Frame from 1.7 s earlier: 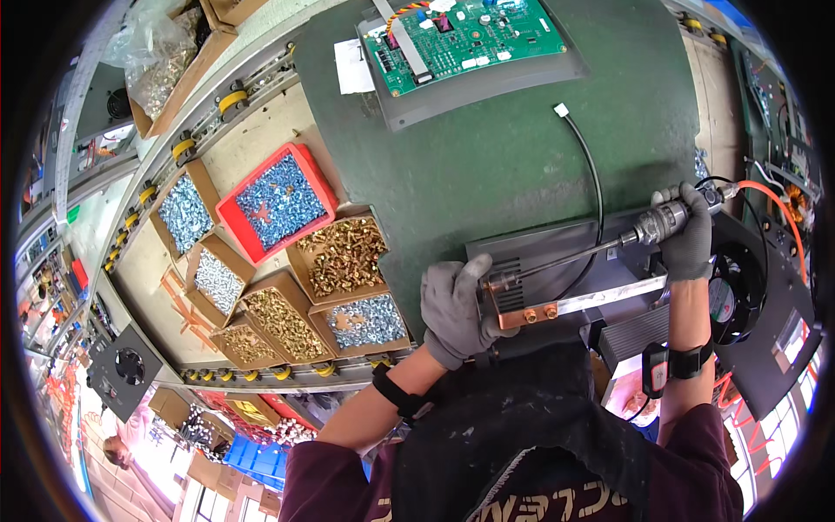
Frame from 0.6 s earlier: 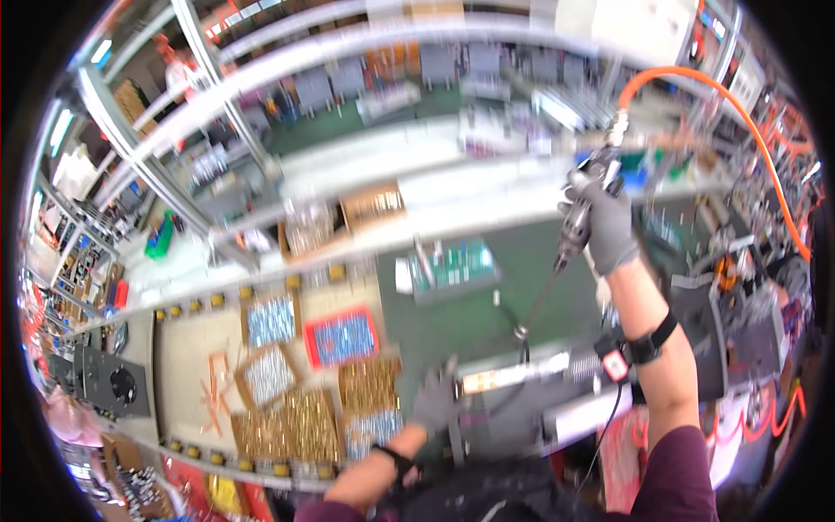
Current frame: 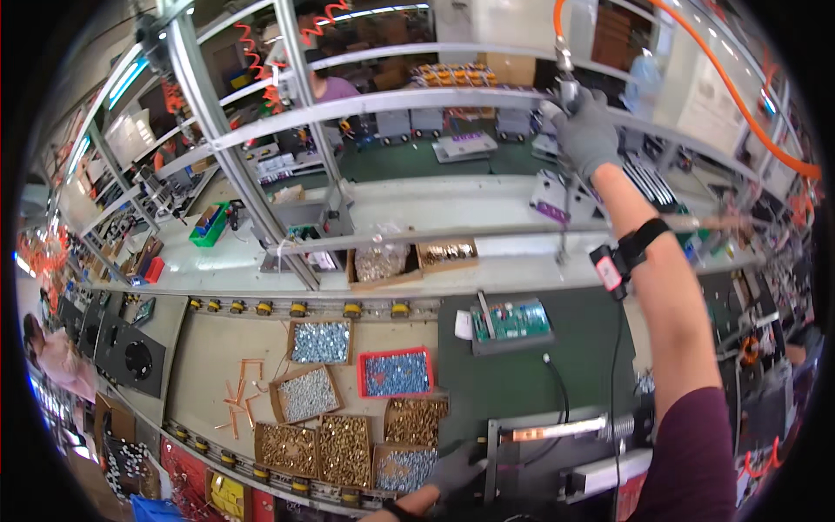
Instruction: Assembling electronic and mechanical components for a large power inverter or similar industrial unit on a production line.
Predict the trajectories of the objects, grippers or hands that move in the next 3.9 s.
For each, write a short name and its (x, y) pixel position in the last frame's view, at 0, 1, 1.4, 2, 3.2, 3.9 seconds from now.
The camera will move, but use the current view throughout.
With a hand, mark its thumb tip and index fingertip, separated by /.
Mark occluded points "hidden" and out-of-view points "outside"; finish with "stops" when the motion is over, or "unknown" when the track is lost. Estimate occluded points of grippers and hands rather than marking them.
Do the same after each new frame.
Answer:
silver pneumatic driver with long socket shaft: (570, 104) (603, 157) (603, 157) (603, 157) hidden hidden
dark gray chassis with fan and copper busbar: (574, 454) (661, 413) (636, 428) (574, 439) hidden hidden
left hand: (489, 463)/(477, 443) (569, 329)/(570, 304) (563, 491)/(593, 462) (501, 502)/(512, 490) unknown
right hand: (546, 106)/(569, 89) (728, 451)/(719, 451) (745, 420)/(723, 444) (595, 461)/(605, 435) outside outside

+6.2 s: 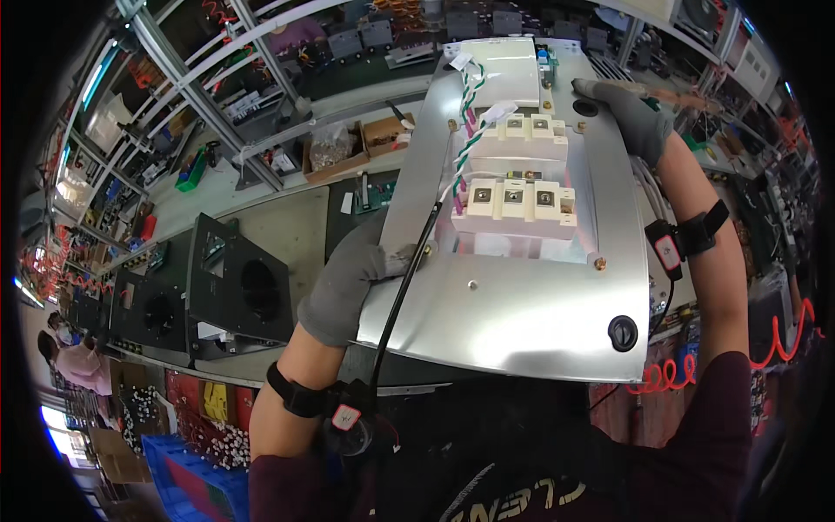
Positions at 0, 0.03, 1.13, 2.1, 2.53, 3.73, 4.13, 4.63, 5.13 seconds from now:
dark gray chassis with fan and copper busbar: hidden hidden (545, 393) (560, 355) (513, 362) (505, 319) stops
silver mounting plate with power modules: (515, 215) (521, 212) (508, 252) stops
red and silver pneumatic screwdriver: hidden hidden hidden hidden hidden (595, 431) (461, 444) (418, 425) (448, 442)
beige conveyor pallet: (280, 235) (280, 235) (280, 235) (287, 278) (245, 266) stops
small brass screws: hidden hidden hidden hidden hidden hidden (268, 340) (288, 340) (418, 383)
left hand: (417, 246)/(428, 220) (429, 246)/(439, 222) (469, 332)/(459, 285) (313, 353)/(302, 337) (317, 350)/(320, 341) (285, 361)/(284, 350) (276, 347)/(278, 342) (287, 338)/(295, 328) (422, 370)/(426, 378)
right hand: (577, 80)/(569, 98) (576, 85)/(569, 103) (539, 175)/(530, 188) (680, 300)/(668, 298) (621, 402)/(618, 392) (586, 448)/(599, 434) (446, 465)/(469, 451) (402, 448)/(424, 432) (434, 461)/(458, 452)

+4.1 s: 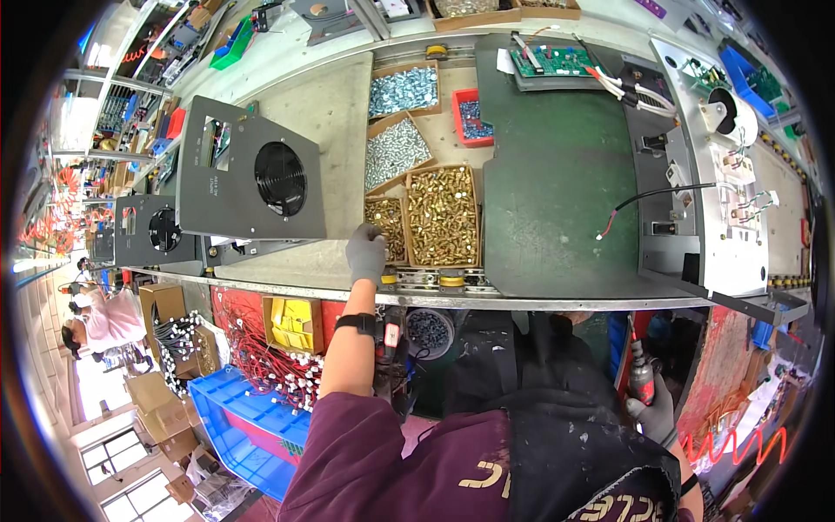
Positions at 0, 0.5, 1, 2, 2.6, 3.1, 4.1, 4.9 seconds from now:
dark gray chassis with fan and copper busbar: (678, 241) (678, 241) (678, 241) (678, 241) (731, 281) (746, 277) (746, 277) (753, 279)
silver mounting plate with power modules: (724, 170) (724, 170) (724, 170) (724, 170) (726, 186) (724, 184) (724, 184) (747, 156)
red and silver pneumatic screwdriver: (641, 376) (630, 360) (658, 380) (682, 379) (687, 373) (687, 384) (698, 400) (737, 355)
small brass screws: (372, 232) (440, 238) (678, 320) (717, 314) (713, 303) (715, 296) stops
left hand: (378, 240)/(381, 233) (430, 233)/(438, 217) (667, 300)/(657, 307) (686, 262)/(671, 276) (682, 271)/(677, 274) (668, 295)/(660, 300) (714, 327)/(710, 321) (774, 260)/(763, 247)
right hand: (630, 401)/(640, 382) (618, 391)/(626, 366) (645, 403)/(650, 388) (660, 404)/(664, 382) (668, 392)/(677, 381) (663, 407)/(680, 377) (685, 414)/(675, 401) (727, 367)/(717, 354)

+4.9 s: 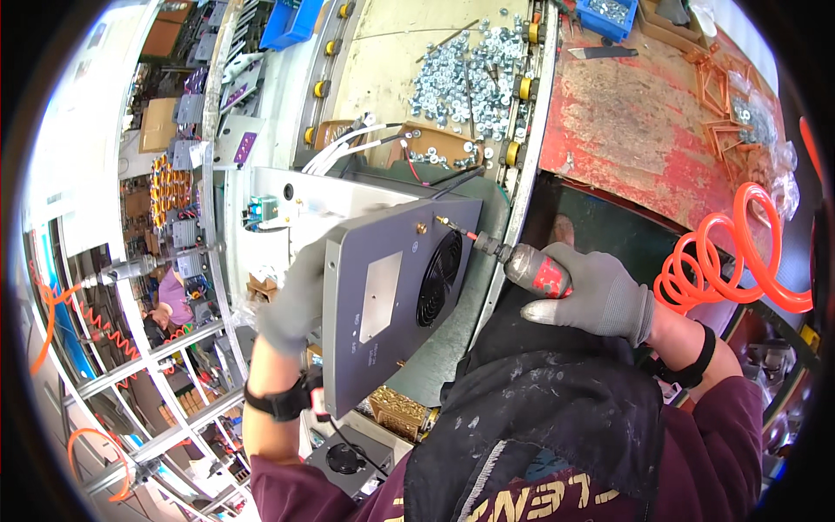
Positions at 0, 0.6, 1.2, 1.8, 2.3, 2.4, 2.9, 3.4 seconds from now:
dark gray chassis with fan and copper busbar: (391, 287) (394, 288) (408, 335) (408, 335) (380, 313) (395, 299) (336, 138) (215, 193)
silver mounting plate with power modules: (294, 222) (300, 231) (343, 240) (343, 240) (332, 234) (340, 226) (350, 204) (334, 236)
red and silver pneumatic screwdriver: (535, 270) (533, 257) (600, 192) (636, 127) stops
left hand: (354, 261)/(366, 228) (400, 268)/(416, 232) (313, 318)/(321, 297) (370, 417)/(368, 418) (280, 239)/(285, 234) (287, 241)/(292, 234) (362, 342)/(352, 312) (401, 332)/(406, 311)
right hand: (531, 315)/(547, 268) (534, 299)/(553, 254) (603, 209)/(599, 175) (546, 96)/(545, 62) (335, 357)/(354, 284) (369, 316)/(380, 256) (361, 7)/(336, 11) (221, 139)/(212, 150)

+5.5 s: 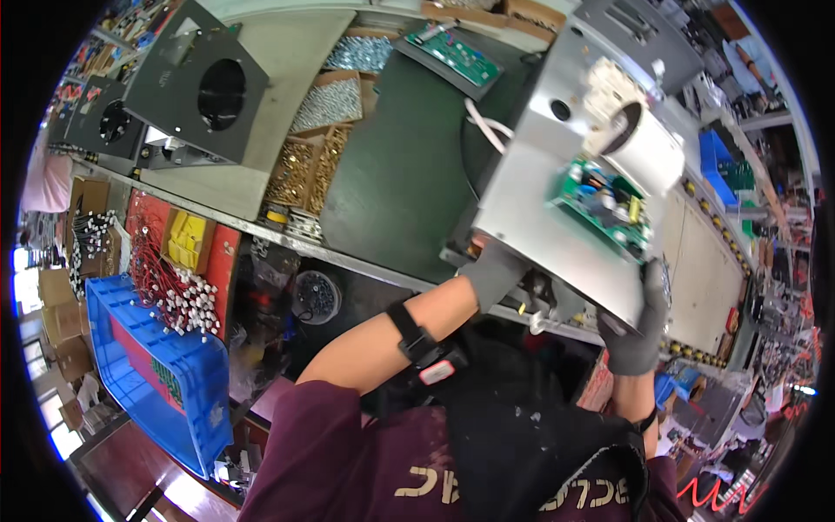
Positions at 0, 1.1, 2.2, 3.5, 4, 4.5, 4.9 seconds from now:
dark gray chassis with fan and copper busbar: (522, 170) (508, 291) (517, 286) stops
silver mounting plate with power modules: (594, 163) (572, 196) (584, 184) stops
red and black wire with ring terminals: hidden hidden hidden (122, 280) (317, 332) (394, 319) (400, 296)
silver bolt with washers: (536, 322) (549, 318) hidden (139, 288) (322, 358) (502, 385) (521, 370)
left hand: (538, 224)/(545, 212) (526, 213)/(538, 202) (495, 271)/(494, 256) (121, 281)/(132, 273) (396, 386)/(406, 371) (437, 367)/(440, 364) (479, 362)/(478, 355)
right hand: (648, 275)/(632, 253) (557, 291)/(538, 309) (541, 270)/(541, 255) (199, 282)/(200, 252) (295, 277)/(304, 307) (492, 362)/(477, 346) (513, 376)/(491, 353)

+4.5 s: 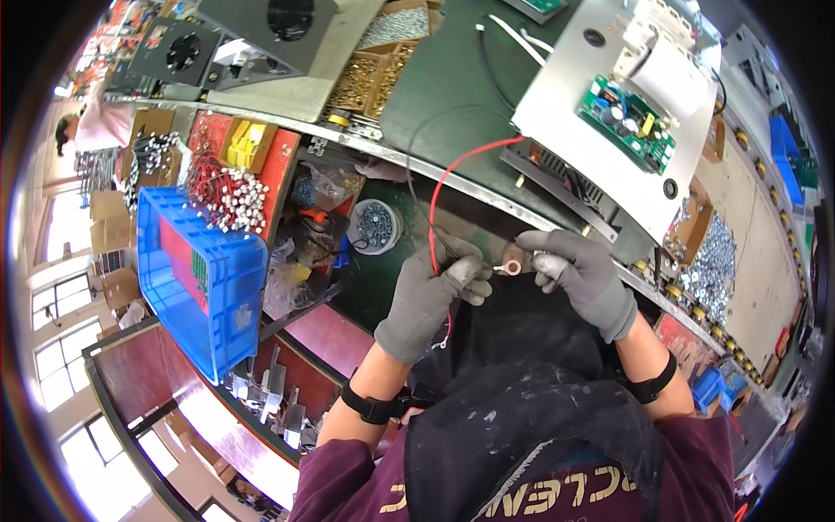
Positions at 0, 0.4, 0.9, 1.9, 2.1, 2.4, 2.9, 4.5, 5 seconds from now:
red and black wire with ring terminals: (431, 196) (440, 172) (442, 170) (539, 218) (526, 236) (501, 234) (456, 230) (486, 321) (511, 283)
silver bolt with washers: (541, 264) (556, 276) (561, 276) hidden hidden hidden (579, 280) (530, 360) hidden
left hand: (472, 257)/(478, 259) (523, 268)/(522, 261) (532, 267)/(530, 259) (568, 170)/(562, 153) (558, 170)/(551, 153) (562, 169)/(552, 153) (448, 213)/(451, 202) (474, 273)/(481, 281) (502, 268)/(503, 275)
right hand: (536, 259)/(521, 241) (559, 286)/(538, 262) (554, 294)/(549, 257) (604, 215)/(603, 202) (601, 215)/(605, 204) (600, 212)/(604, 201) (579, 281)/(580, 268) (533, 361)/(532, 357) (632, 380)/(628, 384)

